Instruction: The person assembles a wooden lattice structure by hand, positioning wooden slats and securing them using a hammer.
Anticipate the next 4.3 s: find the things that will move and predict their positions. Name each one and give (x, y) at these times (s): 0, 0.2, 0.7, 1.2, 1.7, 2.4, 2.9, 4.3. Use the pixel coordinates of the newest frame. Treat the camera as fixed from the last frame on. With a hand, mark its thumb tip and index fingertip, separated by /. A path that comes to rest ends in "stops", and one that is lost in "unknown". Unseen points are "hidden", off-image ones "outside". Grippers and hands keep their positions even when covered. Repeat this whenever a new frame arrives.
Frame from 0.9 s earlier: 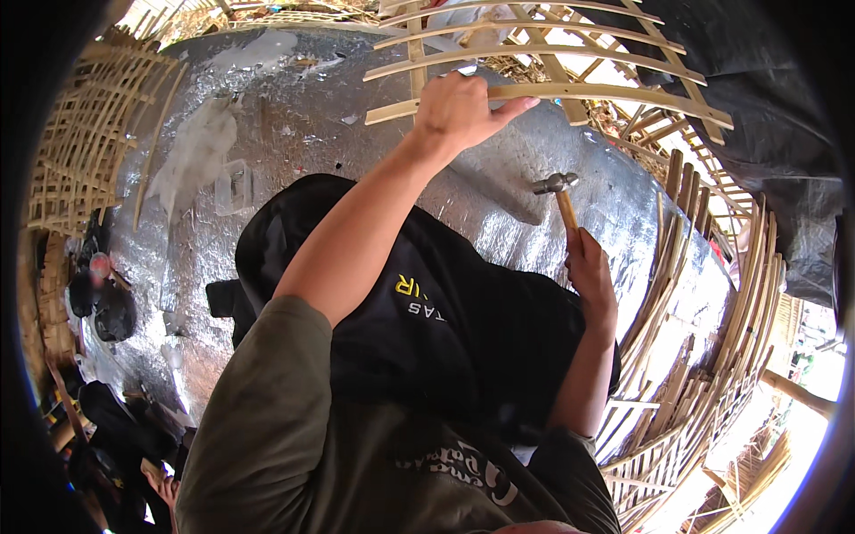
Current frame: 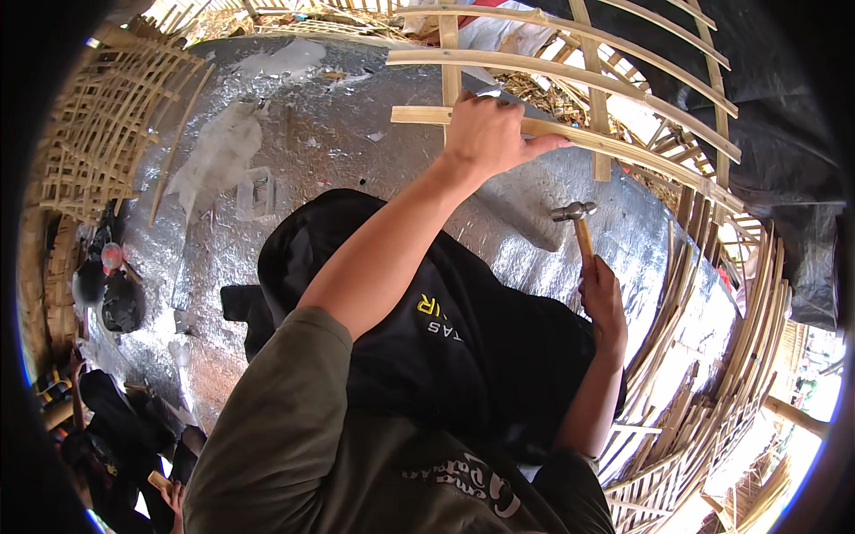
bamboo slat lattice panel: (588, 60) (594, 53) (617, 49) (616, 44) (630, 40) (618, 38) (636, 21) (800, 235)
hammer with wooden handle: (581, 235) (582, 234) (582, 234) (582, 235) (583, 234) (630, 236) (646, 296) (623, 334)
left hand: (564, 145)/(512, 123) (564, 152)/(512, 120) (565, 158)/(509, 128) (563, 144)/(507, 121) (566, 144)/(507, 123) (561, 144)/(505, 112) (557, 174)/(508, 139) (523, 271)/(409, 275)
right hand: (588, 259)/(585, 273) (588, 260)/(586, 272) (588, 259)/(584, 275) (588, 260)/(584, 275) (589, 261)/(583, 275) (628, 259)/(625, 264) (645, 308)/(652, 311) unknown

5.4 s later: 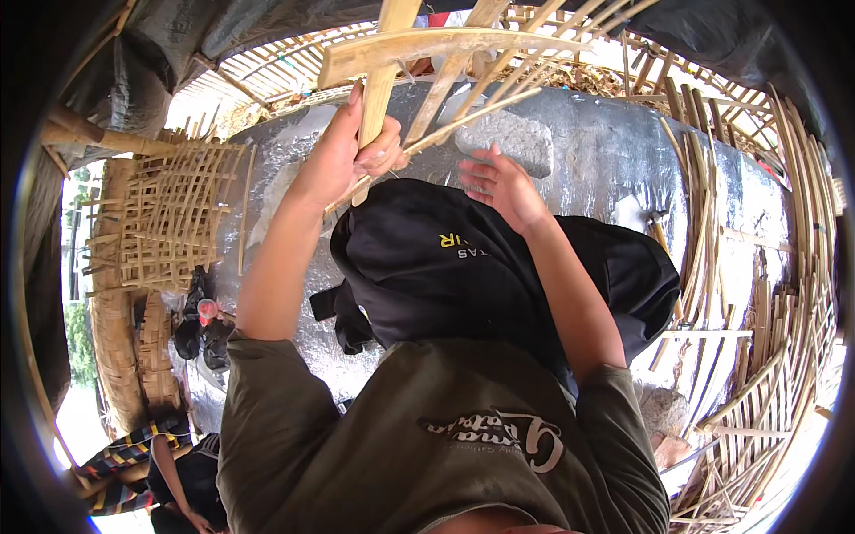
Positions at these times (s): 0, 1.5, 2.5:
bamboo slat lattice panel: (461, 60) (536, 97) (520, 97)
left hand: (345, 85)/(356, 154) (439, 78)/(441, 116) (435, 79)/(437, 108)
right hand: (496, 147)/(474, 153) (583, 166)/(593, 168) (588, 147)/(572, 151)

